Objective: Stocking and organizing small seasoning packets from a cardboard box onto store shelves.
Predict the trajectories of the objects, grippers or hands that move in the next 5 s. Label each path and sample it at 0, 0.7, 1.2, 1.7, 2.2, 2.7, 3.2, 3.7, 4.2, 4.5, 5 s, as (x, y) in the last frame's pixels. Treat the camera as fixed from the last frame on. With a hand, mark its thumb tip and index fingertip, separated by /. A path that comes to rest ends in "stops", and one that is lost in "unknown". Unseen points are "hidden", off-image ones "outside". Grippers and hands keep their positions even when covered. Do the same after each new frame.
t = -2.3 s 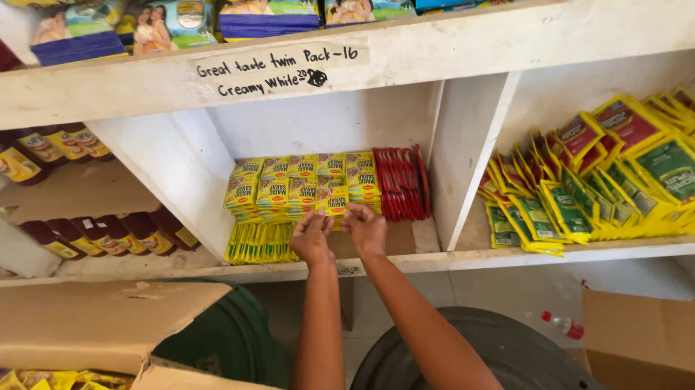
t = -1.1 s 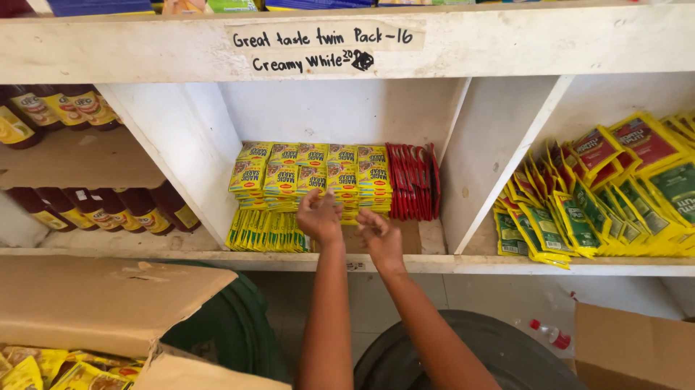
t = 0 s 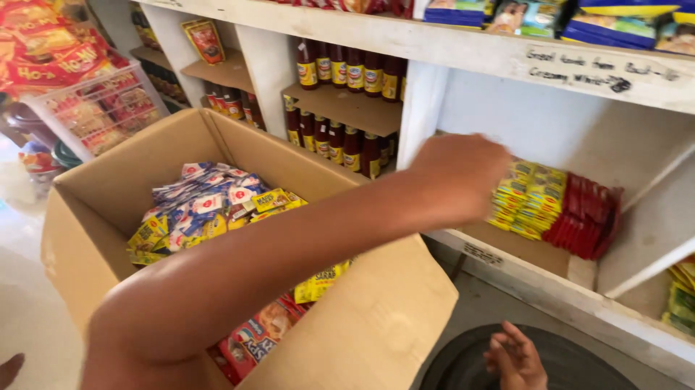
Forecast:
yellow Magic Sarap seasoning packet: hidden hidden hidden (307, 216) (400, 165) (623, 210) (579, 256) (535, 221) (524, 187) stops
left hand: (474, 198)/(488, 183) (317, 223)/(314, 210) (319, 241)/(315, 213) (304, 211)/(306, 201) (397, 153)/(403, 150) (632, 199)/(613, 202) (571, 257)/(568, 256) (529, 224)/(514, 224) (508, 190)/(500, 189) stops
right hand: (495, 343)/(506, 326) (396, 259)/(402, 231) (333, 221)/(332, 190) (347, 216)/(345, 189) (421, 181)/(414, 176) (647, 219)/(642, 221) (596, 261)/(593, 264) (545, 229)/(553, 231) (535, 202)/(537, 197) (538, 194)/(538, 188) (538, 196)/(540, 192)

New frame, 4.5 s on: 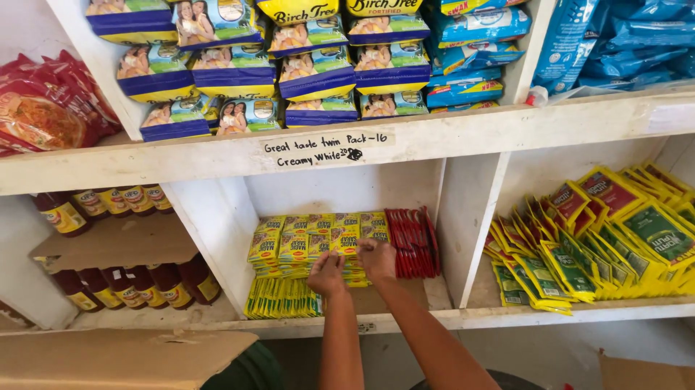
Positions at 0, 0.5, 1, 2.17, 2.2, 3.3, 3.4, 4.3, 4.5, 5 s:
left hand: (333, 251)/(329, 251) (336, 251)/(332, 251) (334, 252)/(332, 251) (413, 134)/(412, 135) (422, 103)/(415, 103) outside outside outside outside outside
right hand: (359, 248)/(357, 242) (358, 251)/(359, 246) (369, 245)/(370, 242) (319, 319)/(317, 309) (306, 330)/(304, 319) outside outside outside outside (87, 387)/(101, 374)

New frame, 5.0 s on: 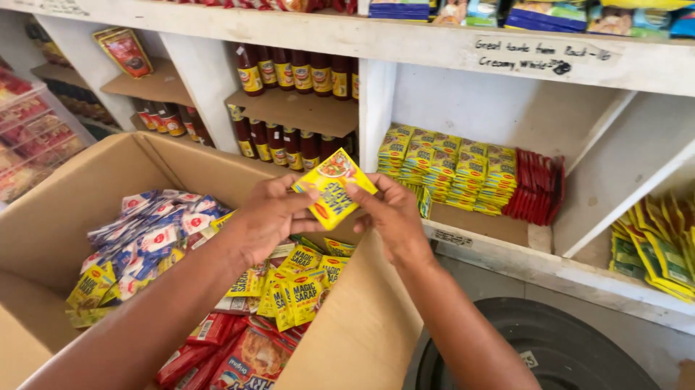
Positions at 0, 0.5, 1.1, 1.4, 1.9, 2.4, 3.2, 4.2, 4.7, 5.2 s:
yellow Magic Sarap seasoning packet: (335, 188) (526, 199) (593, 249) (516, 221) (446, 165) stops
left hand: (315, 191)/(321, 188) (538, 208)/(533, 198) (592, 251)/(582, 246) (515, 231)/(507, 224) (441, 171)/(435, 174) (436, 167)/(430, 167) (444, 166)/(436, 171) outside (296, 178)/(282, 187) (251, 254)/(228, 225)
right hand: (352, 186)/(349, 184) (563, 189)/(561, 185) (615, 247)/(610, 254) (531, 220)/(530, 225) (461, 172)/(464, 173) (459, 171)/(459, 168) (473, 179)/(477, 178) (501, 229)/(504, 225) (320, 245)/(319, 235) (302, 257)/(306, 238)

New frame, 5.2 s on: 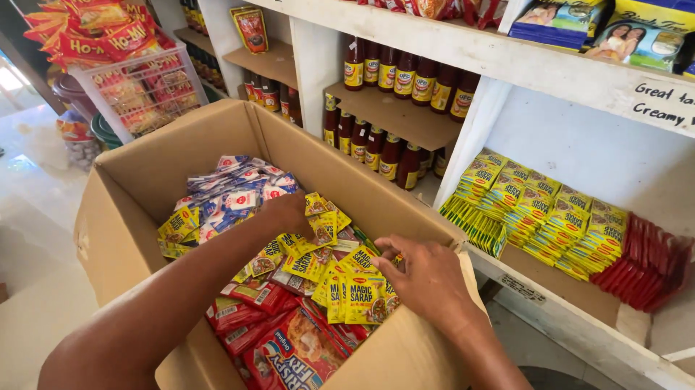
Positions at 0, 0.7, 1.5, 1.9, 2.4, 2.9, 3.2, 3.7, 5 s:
yellow Magic Sarap seasoning packet: (312, 206) (320, 207) (438, 184) (593, 211) (657, 215) (616, 216) (629, 218) (632, 219) (637, 224)
left hand: (313, 242)/(299, 208) (316, 227)/(328, 212) (441, 166)/(439, 169) (595, 206)/(587, 201) (637, 205)/(624, 205) (599, 206)/(592, 205) (610, 211)/(600, 211) (606, 209)/(598, 210) (400, 221)/(386, 196)
right hand: (374, 263)/(380, 245) (372, 260)/(379, 248) (439, 202)/(435, 199) (601, 224)/(592, 221) (673, 224)/(678, 230) (637, 224)/(637, 223) (646, 228)/(646, 224) (669, 223)/(662, 220) (464, 272)/(461, 260)

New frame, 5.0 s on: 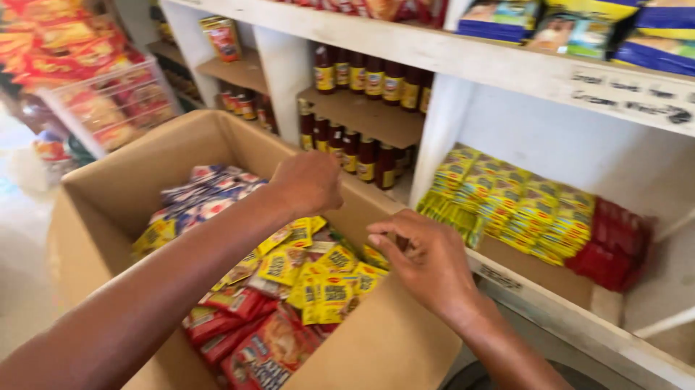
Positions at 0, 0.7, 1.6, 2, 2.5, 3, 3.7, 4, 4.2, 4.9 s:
yellow Magic Sarap seasoning packet: hidden (330, 252) (331, 257) (314, 227) (330, 205) (330, 215) (403, 175) (533, 174) (590, 176) (553, 186)
left hand: (336, 203)/(324, 182) (317, 272)/(320, 256) (331, 281)/(328, 265) (302, 232)/(301, 225) (311, 219)/(318, 199) (316, 215)/(321, 222) (381, 185)/(382, 182) (514, 178)/(503, 172) (567, 174)/(559, 171) (531, 187)/(525, 187)
right hand: (374, 240)/(372, 230) (328, 243)/(324, 238) (331, 241)/(327, 231) (326, 242)/(342, 199) (342, 212)/(342, 210) (344, 201)/(344, 196) (419, 181)/(419, 188) (545, 183)/(544, 187) (602, 190)/(603, 192) (566, 200)/(572, 195)

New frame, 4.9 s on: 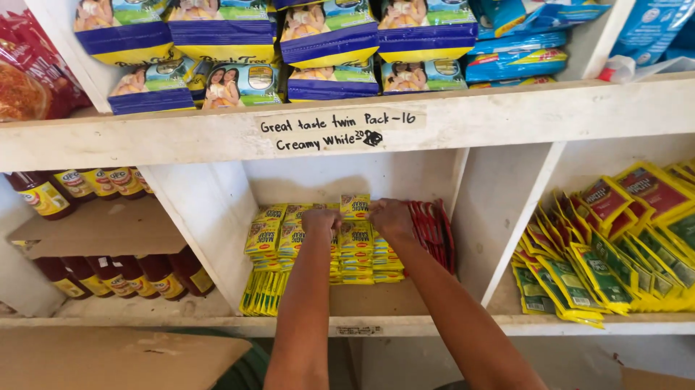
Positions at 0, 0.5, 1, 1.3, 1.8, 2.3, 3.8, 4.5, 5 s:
yellow Magic Sarap seasoning packet: hidden hidden hidden hidden hidden hidden outside (332, 250) (401, 244)
left hand: (342, 213)/(337, 215) (339, 218)/(334, 221) (328, 207)/(319, 209) (330, 207)/(325, 201) outside outside outside (322, 254)/(318, 252) (380, 242)/(376, 240)
right hand: (367, 217)/(370, 209) (381, 204)/(375, 205) (384, 215)/(377, 210) (379, 241)/(375, 232) outside outside outside (341, 260)/(337, 250) (409, 250)/(411, 249)

